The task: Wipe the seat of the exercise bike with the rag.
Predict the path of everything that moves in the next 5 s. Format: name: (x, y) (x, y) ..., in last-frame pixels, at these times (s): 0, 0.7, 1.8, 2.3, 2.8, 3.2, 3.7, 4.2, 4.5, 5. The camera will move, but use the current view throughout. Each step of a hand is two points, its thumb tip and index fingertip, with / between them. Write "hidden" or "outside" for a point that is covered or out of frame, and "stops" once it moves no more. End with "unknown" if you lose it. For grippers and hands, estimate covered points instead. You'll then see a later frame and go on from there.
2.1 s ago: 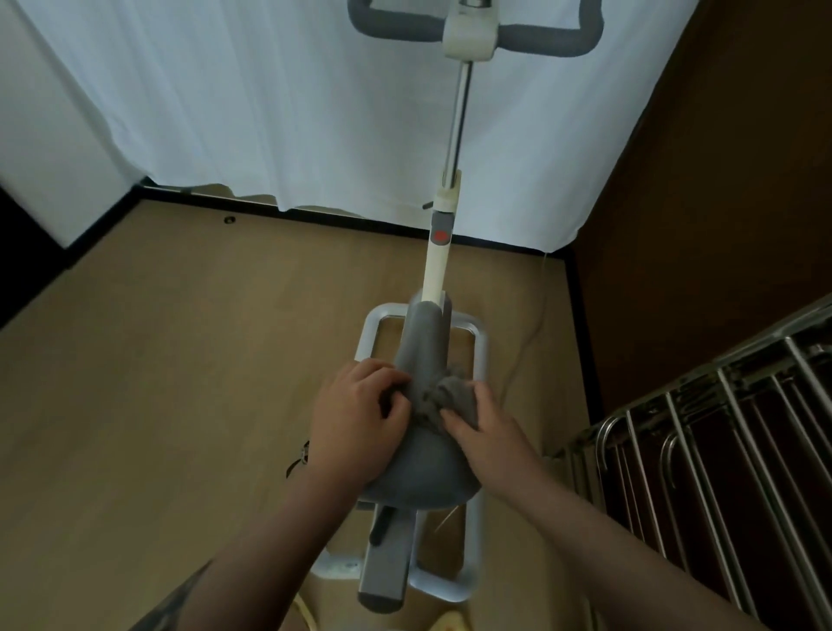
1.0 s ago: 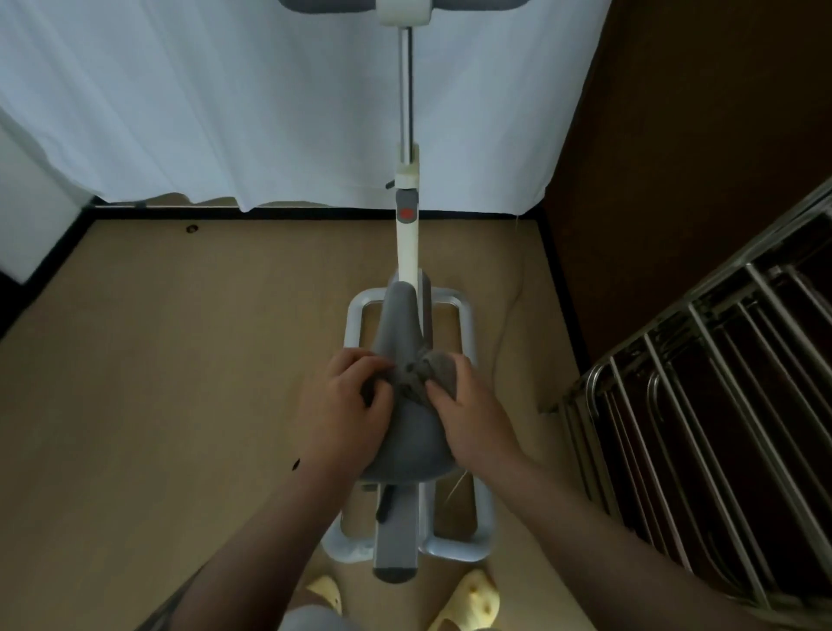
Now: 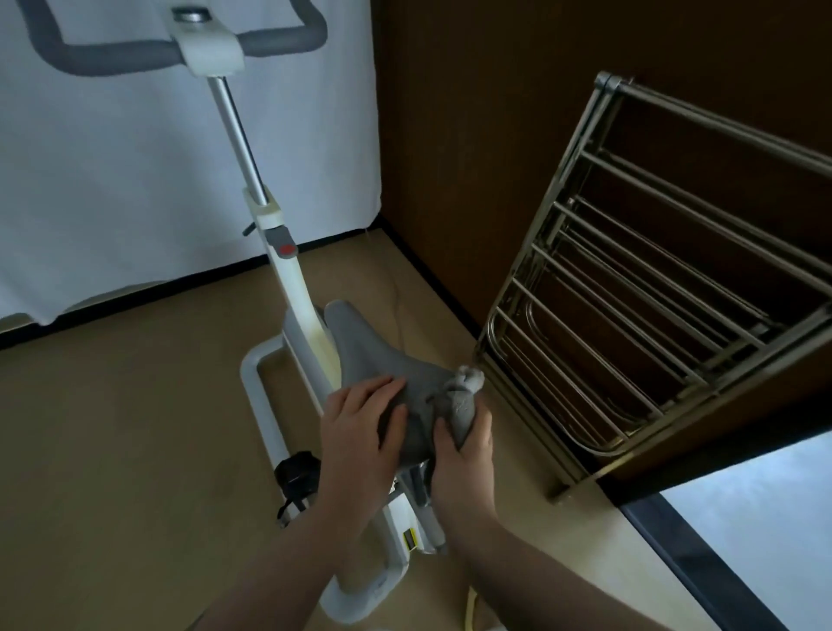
gray rag: (455, 402) (446, 384) (361, 329) (345, 323) (378, 341) (415, 363) (452, 396) (432, 381) (393, 361) (372, 337)
left hand: (400, 403)/(398, 380) (402, 401)/(401, 383) (359, 358)/(355, 347) (361, 364)/(356, 354) (375, 390)/(357, 367) (386, 402)/(380, 380) (394, 411)/(396, 390) (383, 416)/(369, 388) (371, 421)/(359, 395) (363, 433)/(355, 401)
right hand: (441, 413)/(451, 395) (446, 380)/(453, 374) (357, 336)/(352, 313) (346, 335)/(322, 310) (376, 349)/(361, 329) (405, 372)/(395, 359) (436, 413)/(447, 376) (421, 391)/(427, 361) (376, 365)/(389, 339) (358, 336)/(371, 336)

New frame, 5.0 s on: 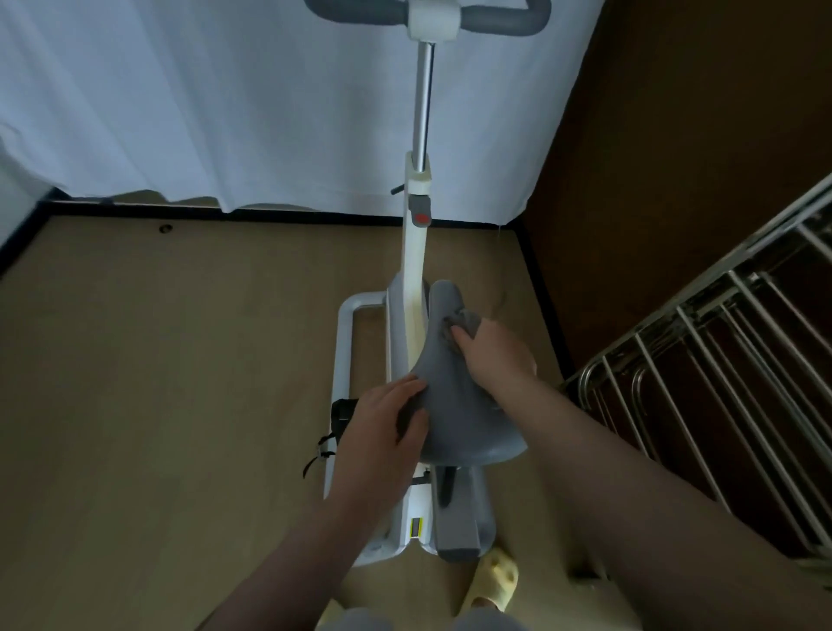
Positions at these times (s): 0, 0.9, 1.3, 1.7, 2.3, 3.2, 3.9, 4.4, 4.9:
gray rag: (465, 328) (496, 397) (499, 439) (484, 426) (507, 393) (507, 373) (446, 301) (445, 294) (449, 337)
left hand: (420, 411)/(425, 378) (419, 414)/(423, 385) (419, 415)/(426, 392) (435, 416)/(447, 396) (461, 398)/(473, 387) (457, 379)/(454, 362) (460, 374)/(457, 360) (460, 375)/(458, 358) (433, 376)/(450, 362)
right hand: (454, 322)/(464, 327) (485, 409)/(494, 372) (482, 450)/(512, 403) (466, 443)/(498, 403) (501, 387)/(509, 355) (502, 365)/(494, 361) (442, 296)/(452, 299) (440, 298)/(452, 277) (447, 351)/(428, 312)

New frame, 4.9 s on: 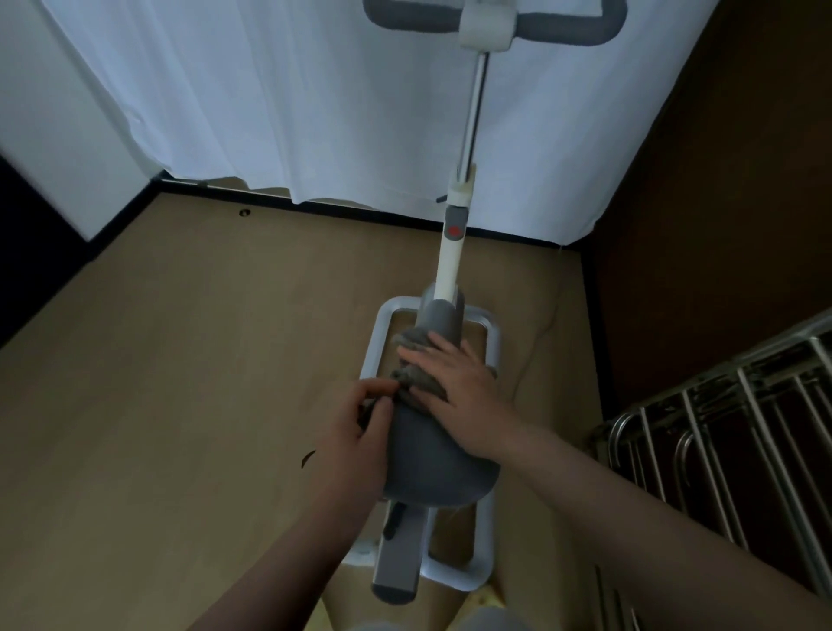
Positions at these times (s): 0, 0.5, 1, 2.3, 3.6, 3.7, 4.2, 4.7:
gray rag: (419, 363) (403, 402) (377, 400) (357, 395) (337, 445) (333, 431) (348, 435) (366, 392)
left hand: (387, 401)/(405, 390) (349, 428)/(365, 410) (337, 434)/(354, 415) (357, 438)/(340, 433) (375, 437)/(344, 443) (372, 439)/(342, 447) (373, 438)/(345, 436) (381, 419)/(344, 407)
right hand: (412, 377)/(402, 333) (382, 409)/(371, 373) (356, 396)/(356, 384) (328, 415)/(326, 416) (325, 481)/(333, 481) (316, 462)/(326, 463) (321, 453)/(322, 458) (343, 403)/(343, 405)

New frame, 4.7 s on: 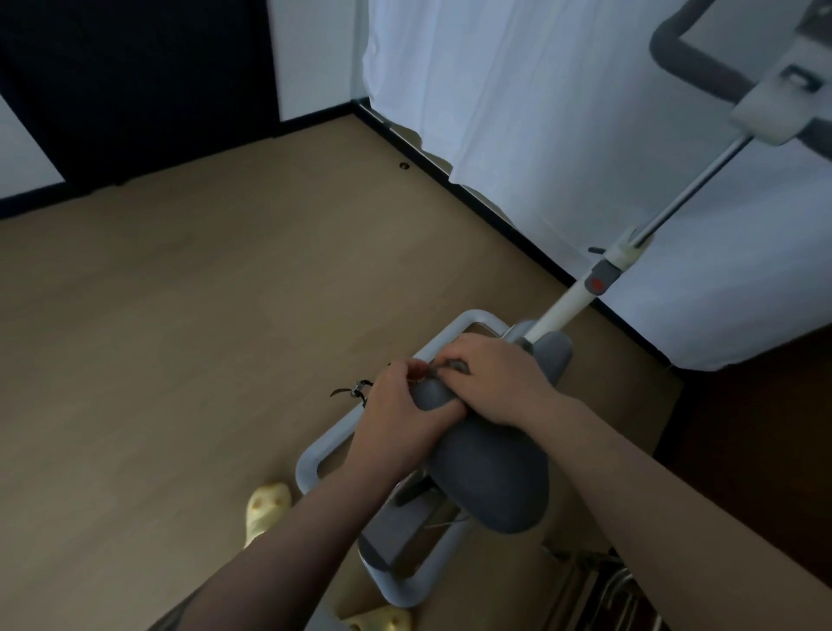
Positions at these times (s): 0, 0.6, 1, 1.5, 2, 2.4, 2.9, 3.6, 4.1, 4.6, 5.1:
gray rag: (459, 368) (474, 371) (497, 352) (497, 355) (491, 367) (516, 341) (526, 341) (534, 340) (465, 374) (453, 375) (442, 381)
left hand: (473, 400)/(438, 368) (466, 400)/(447, 374) (470, 397)/(457, 375) (471, 395)/(459, 376) (481, 395)/(465, 374) (497, 396)/(480, 374) (515, 385)/(504, 367) (475, 377)/(478, 376) (437, 381)/(448, 372) (428, 412)/(438, 379) (433, 423)/(437, 394)
right hand: (435, 364)/(431, 366) (445, 364)/(448, 376) (473, 346)/(478, 362) (473, 342)/(477, 358) (464, 356)/(473, 375) (505, 329)/(506, 348) (517, 328)/(509, 339) (474, 348)/(492, 361) (430, 362)/(420, 381) (411, 369)/(406, 385) (382, 391)/(386, 401)

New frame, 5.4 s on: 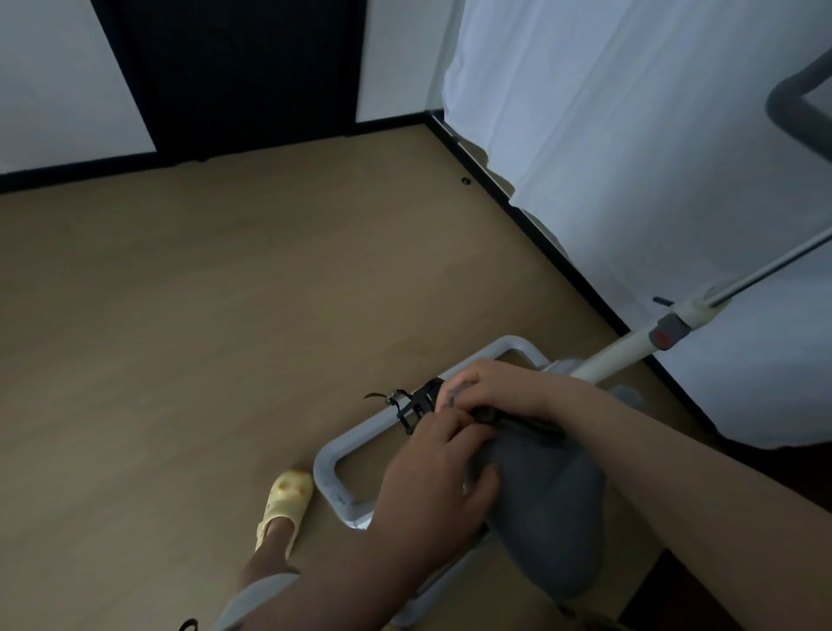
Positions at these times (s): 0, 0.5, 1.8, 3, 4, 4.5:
gray rag: (504, 418) (513, 422) (515, 415) (581, 398) (645, 394) (621, 424)
left hand: (497, 459)/(501, 431) (492, 445)/(499, 429) (499, 434)/(515, 434) (568, 445)/(572, 442) (582, 425)/(591, 424) (583, 426)/(593, 425)
right hand: (451, 407)/(446, 423) (471, 400)/(471, 420) (477, 395)/(474, 410) (560, 390)/(569, 401) (636, 393)/(650, 378) (621, 420)/(636, 419)

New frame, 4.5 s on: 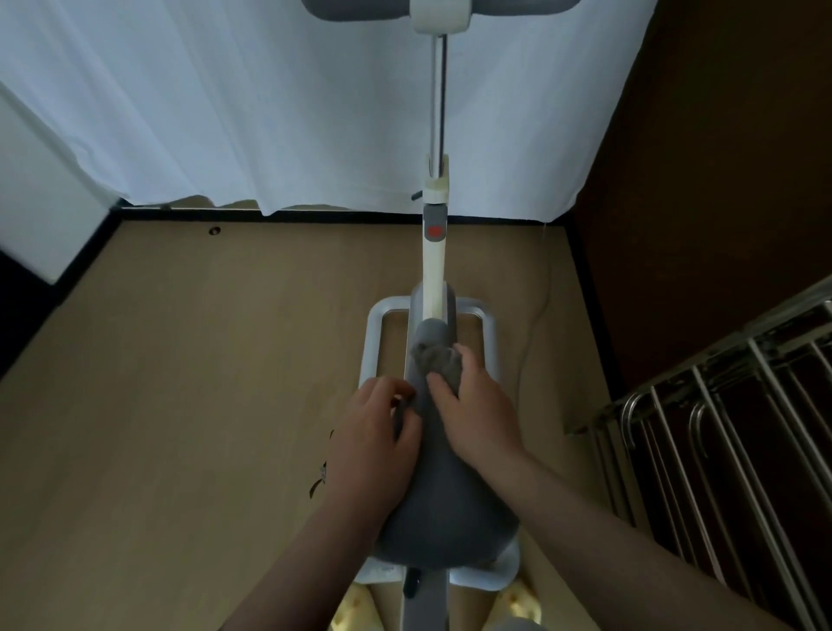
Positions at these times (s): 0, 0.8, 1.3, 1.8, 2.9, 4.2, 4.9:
gray rag: (438, 363) (457, 394) (484, 464) (457, 499) (439, 436) (449, 486) (518, 500)
left hand: (412, 405)/(417, 396) (438, 442)/(447, 435) (425, 460)/(442, 443) (424, 460)/(443, 443) (371, 448)/(394, 434) (421, 462)/(448, 444) (442, 468)/(467, 449)
right hand: (432, 366)/(446, 344) (451, 396)/(457, 399) (481, 465)/(493, 440) (442, 499)/(484, 465) (426, 442)/(450, 412) (415, 503)/(443, 454) (508, 484)/(514, 485)

